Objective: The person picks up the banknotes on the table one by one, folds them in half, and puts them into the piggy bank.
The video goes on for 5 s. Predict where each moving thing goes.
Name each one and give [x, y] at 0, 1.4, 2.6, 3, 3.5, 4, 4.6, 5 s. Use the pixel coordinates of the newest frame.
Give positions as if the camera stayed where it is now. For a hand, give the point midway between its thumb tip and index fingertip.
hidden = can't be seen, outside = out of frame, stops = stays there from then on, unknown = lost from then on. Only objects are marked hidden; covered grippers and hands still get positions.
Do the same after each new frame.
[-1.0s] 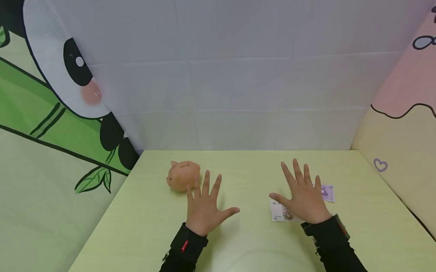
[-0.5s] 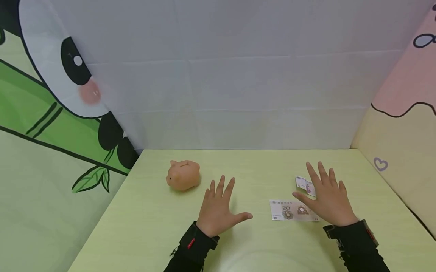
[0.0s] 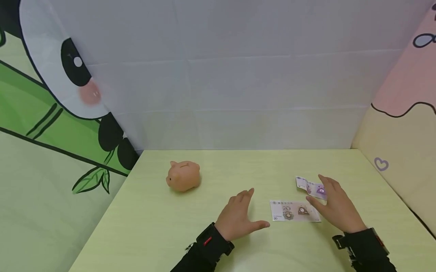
pale pink 20 banknote: [295, 212] [295, 212] [295, 208] [296, 208] [293, 216] [293, 216] [287, 210] [281, 201]
left hand: [254, 205] [266, 226] [273, 210] [273, 211] [271, 216] [268, 212] [262, 202] [255, 194]
right hand: [306, 186] [301, 217] [301, 203] [303, 203] [306, 214] [304, 212] [299, 206] [293, 197]

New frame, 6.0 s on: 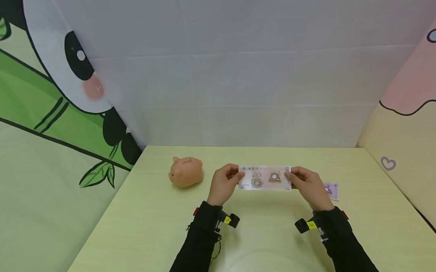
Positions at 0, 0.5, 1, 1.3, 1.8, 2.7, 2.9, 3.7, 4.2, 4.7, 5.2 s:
pale pink 20 banknote: [265, 178] [260, 173] [256, 173] [252, 177] [251, 181] [253, 178] [254, 178] [254, 177] [257, 177] stops
left hand: [237, 171] [232, 166] [227, 166] [224, 169] [223, 173] [224, 173] [223, 173] [223, 172] [229, 173] [234, 176] [236, 175]
right hand: [278, 175] [273, 167] [269, 168] [266, 174] [265, 179] [268, 175] stops

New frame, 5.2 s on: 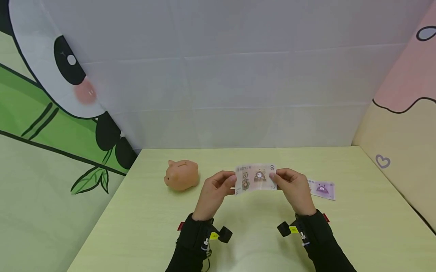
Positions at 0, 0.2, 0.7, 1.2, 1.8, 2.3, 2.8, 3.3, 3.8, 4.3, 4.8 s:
pale pink 20 banknote: [254, 178] [254, 178] [254, 179] [253, 180] [253, 181] [252, 184] [250, 188] [248, 187] stops
left hand: [232, 176] [234, 177] [237, 177] [238, 178] [240, 179] [244, 179] stops
right hand: [264, 175] [264, 174] [261, 176] [260, 177] [258, 177] [255, 179] [252, 181] [250, 181] [253, 178] [250, 181] [249, 183]

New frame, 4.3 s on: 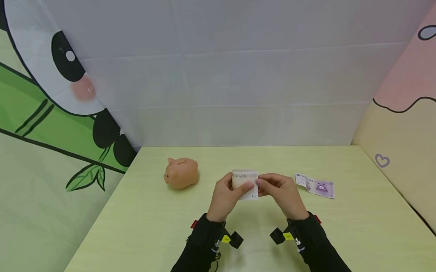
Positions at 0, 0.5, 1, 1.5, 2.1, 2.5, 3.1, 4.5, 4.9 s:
left hand: [244, 180] [244, 180] [244, 180] [239, 179] [240, 181] [239, 181] [238, 180] [236, 171] [236, 172]

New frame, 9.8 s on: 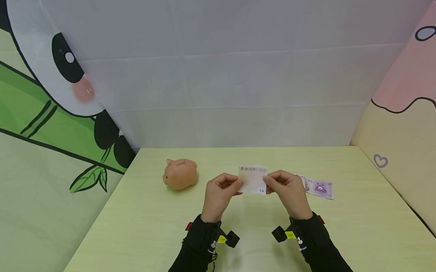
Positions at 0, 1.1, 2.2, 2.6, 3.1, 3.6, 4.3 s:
pale pink 20 banknote: [253, 180] [255, 180] [254, 185] [251, 186] stops
left hand: [236, 180] [237, 179] [246, 184] stops
right hand: [258, 178] [258, 178] [251, 182] stops

